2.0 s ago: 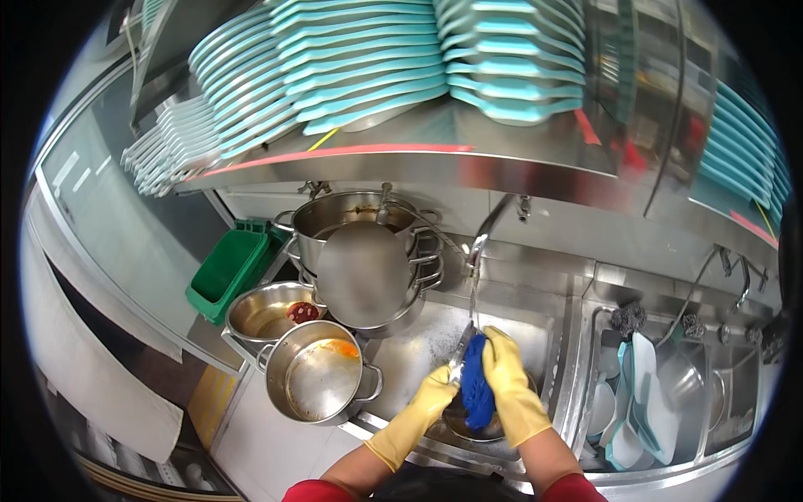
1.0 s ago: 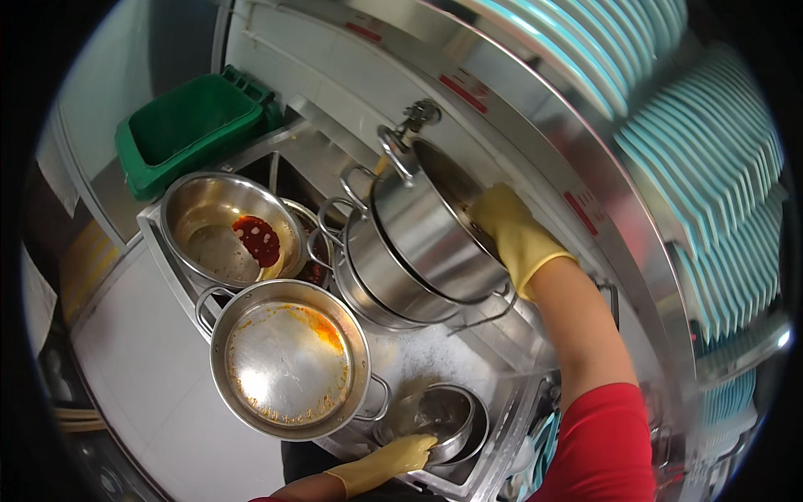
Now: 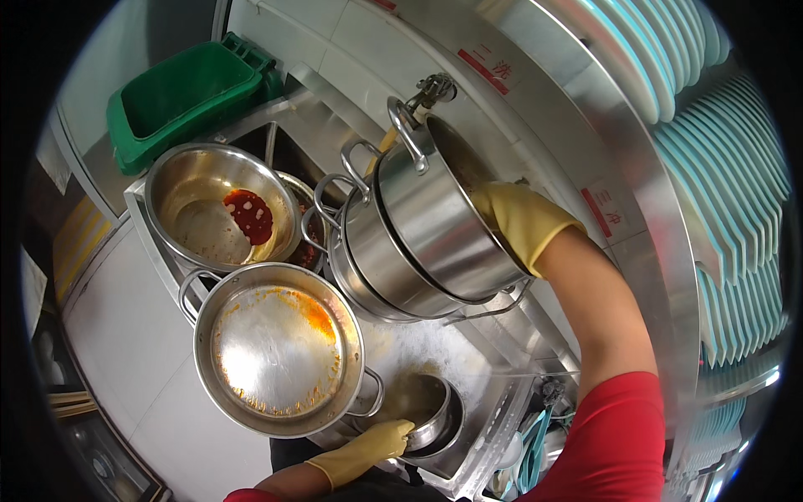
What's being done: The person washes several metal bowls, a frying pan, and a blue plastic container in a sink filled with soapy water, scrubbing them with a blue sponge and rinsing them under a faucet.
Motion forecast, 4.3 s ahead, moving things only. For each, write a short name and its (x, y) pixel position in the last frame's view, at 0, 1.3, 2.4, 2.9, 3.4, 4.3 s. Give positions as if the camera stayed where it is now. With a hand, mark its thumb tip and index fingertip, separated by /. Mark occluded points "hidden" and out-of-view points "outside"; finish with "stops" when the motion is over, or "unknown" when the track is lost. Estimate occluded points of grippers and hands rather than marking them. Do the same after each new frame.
large steel mixing bowl: (410, 410) (402, 402) (407, 407) (404, 403) (411, 407) (404, 385)
flexible metal hose: (518, 297) (511, 290) (567, 388) (618, 328) (622, 309) (622, 309)
left hand: (407, 437)/(410, 430) (396, 429)/(400, 424) (388, 428)/(394, 424) (378, 416)/(384, 413) (379, 412)/(386, 407) (379, 397)/(384, 387)
right hand: (477, 215)/(472, 212) (529, 266)/(519, 259) (536, 430)/(535, 415) (605, 352)/(612, 338) (421, 423)/(435, 404) (367, 420)/(373, 411)

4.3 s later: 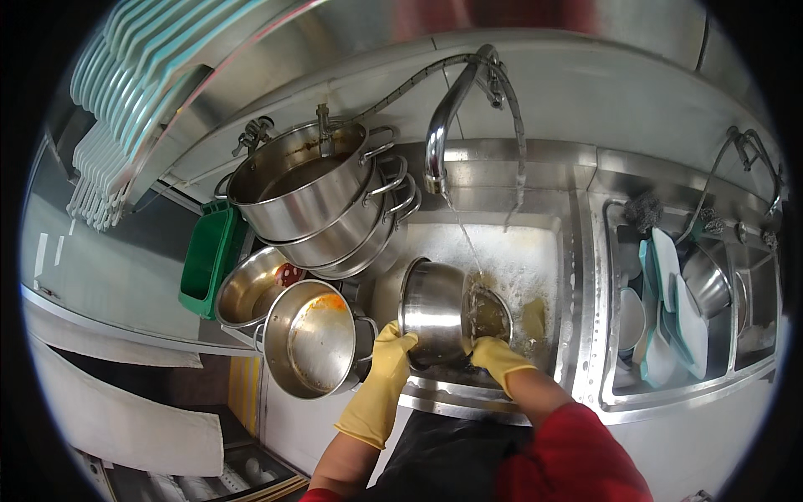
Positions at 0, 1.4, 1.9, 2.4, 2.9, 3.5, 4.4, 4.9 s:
blue cleaning cloth: hidden (516, 319) (473, 296) (536, 290) (546, 283) (532, 327) (516, 369) (528, 331)
large steel mixing bowl: (435, 314) (463, 270) (463, 285) (464, 306) (486, 300) (485, 318) (470, 332) (464, 335)
left hand: (414, 337)/(414, 325) (471, 315)/(456, 279) (455, 325)/(450, 323) (430, 359)/(431, 356) (461, 354)/(468, 340) (460, 384)/(466, 382) (461, 374)/(467, 353) (421, 348)/(412, 335)
right hand: (469, 362)/(480, 350) (498, 313)/(506, 300) (477, 346)/(476, 341) (521, 295)/(520, 286) (530, 297)/(528, 286) (557, 318)/(530, 325) (507, 349)/(508, 341) (515, 333)/(533, 327)

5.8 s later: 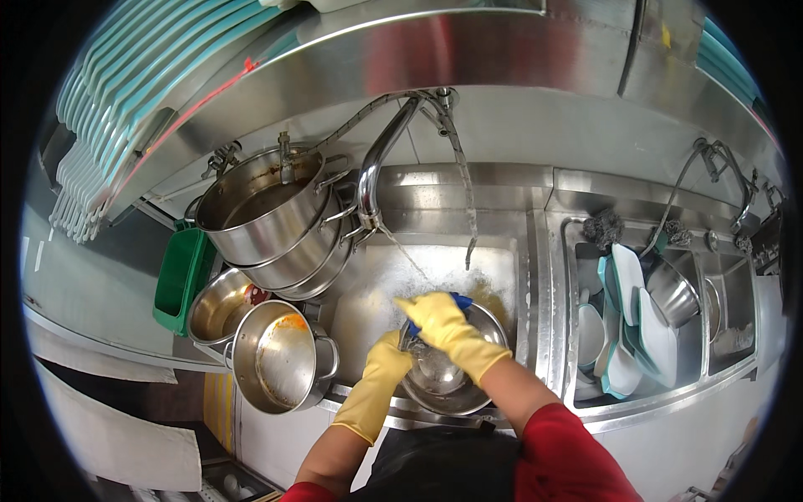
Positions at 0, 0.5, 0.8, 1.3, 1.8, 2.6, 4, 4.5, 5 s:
blue cleaning cloth: (449, 307) (463, 357) (458, 325) (452, 343) (441, 359) (414, 360) (441, 349) (458, 387) hidden
large steel mixing bowl: (452, 359) (432, 353) (443, 357) (446, 357) (449, 355) (449, 354) (445, 331) (582, 270) (640, 268)
left hand: (406, 353)/(409, 339) (388, 349)/(387, 346) (396, 340)/(401, 323) (401, 358)/(404, 335) (403, 361)/(405, 337) (401, 357)/(402, 336) (415, 335)/(434, 315) (543, 253)/(546, 236) (596, 289)/(590, 272)
right hand: (421, 322)/(405, 298) (471, 333)/(477, 323) (459, 316)/(458, 302) (448, 324)/(454, 320) (472, 366)/(463, 367) (409, 346)/(410, 332) (448, 397)/(434, 388) (462, 390)/(452, 382) (464, 398)/(456, 386)

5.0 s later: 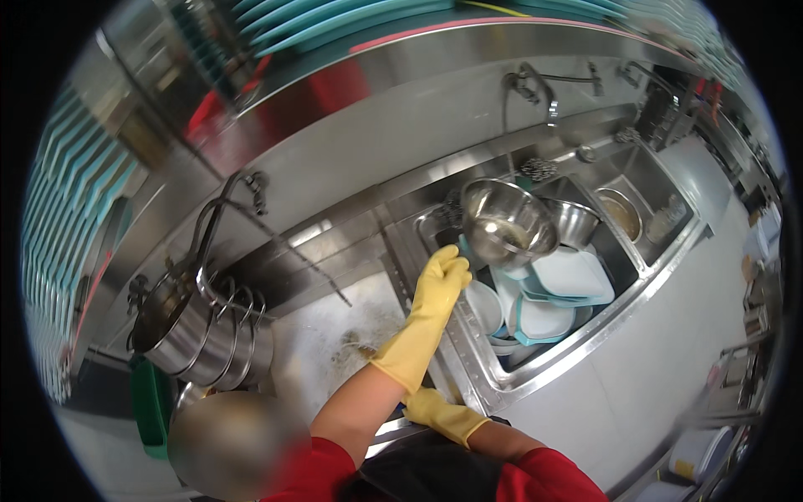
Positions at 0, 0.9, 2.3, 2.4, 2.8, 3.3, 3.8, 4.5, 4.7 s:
blue cleaning cloth: hidden hidden (353, 368) (359, 361) (412, 373) (361, 364) (368, 360) (380, 351) (343, 351)
large steel mixing bowl: hidden (378, 369) (389, 379) (389, 382) (379, 383) (380, 379) (399, 377) (383, 390) (377, 394)
left hand: (460, 265)/(453, 253) (396, 417)/(393, 403) (361, 386)/(358, 381) (359, 388)/(355, 383) (356, 394)/(352, 393) (356, 388)/(350, 385) (351, 400)/(350, 380) (372, 392)/(364, 398) (353, 375)/(357, 383)
right hand: (408, 410)/(398, 403) (399, 400)/(405, 391) (361, 375)/(341, 361) (366, 363)/(340, 355) (412, 359)/(403, 344) (363, 376)/(366, 365) (404, 407)/(396, 405) (389, 352)/(378, 348) (356, 373)/(341, 366)

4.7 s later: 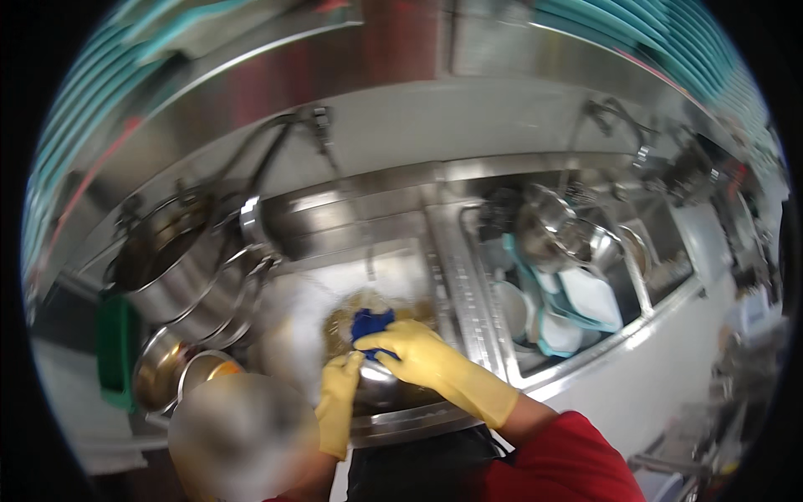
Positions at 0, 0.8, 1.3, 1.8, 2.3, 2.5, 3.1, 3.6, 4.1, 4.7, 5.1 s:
blue cleaning cloth: (371, 330) (423, 306) (384, 355) (411, 334) (401, 378) (387, 354) (338, 294) (389, 355) (412, 355) (374, 352) (402, 342)
large steel mixing bowl: (380, 380) (355, 332) (349, 331) (341, 367) (327, 363) (324, 364) (363, 362) (345, 314) (360, 366) (391, 385) (389, 398)
left hand: (359, 356)/(360, 365) (339, 377)/(294, 343) (343, 337)/(353, 340) (328, 396)/(298, 369) (320, 390)/(295, 367) (325, 378)/(318, 358) (362, 397)/(366, 366) (371, 349)/(364, 341) (379, 405)/(378, 404) (410, 429)/(411, 424) (363, 394)/(356, 388)
right hand: (381, 357)/(365, 347) (414, 308)/(415, 301) (372, 373)/(370, 369) (413, 365)/(406, 363) (401, 376)/(401, 367) (385, 363)/(385, 355) (339, 311)/(342, 306) (381, 370)/(374, 364) (409, 380)/(412, 373) (358, 336)/(367, 329) (404, 338)/(408, 334)

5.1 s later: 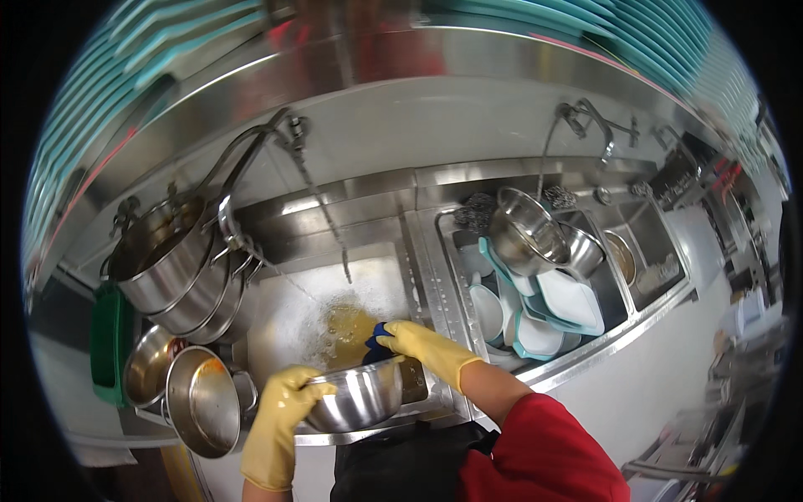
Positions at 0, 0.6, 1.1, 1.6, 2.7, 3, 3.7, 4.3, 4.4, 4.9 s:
blue cleaning cloth: (379, 344) (364, 336) (376, 374) (380, 387) (386, 375) (384, 365) (352, 338) (364, 353) (363, 354) (337, 322)
large steel mixing bowl: (355, 393) (494, 320) (530, 313) (502, 305) stops
small steel bowl: hidden hidden hidden hidden hidden (373, 384) (342, 362) (334, 330) (331, 329) (338, 352)
left hand: (332, 389)/(326, 384) (484, 332)/(474, 322) (531, 362)/(519, 350) (484, 351)/(492, 338) (355, 363)/(345, 348) (358, 371)/(352, 358) (331, 374)/(326, 356) (311, 348)/(304, 323) (308, 347)/(300, 323) (340, 377)/(354, 378)
right hand: (380, 340)/(385, 336) (370, 393)/(369, 369) (380, 408)/(375, 391) (383, 411)/(379, 398) (381, 390)/(394, 394) (386, 381)/(395, 387) (358, 365)/(359, 357) (341, 380)/(348, 377) (338, 385)/(347, 381) (333, 327)/(337, 325)

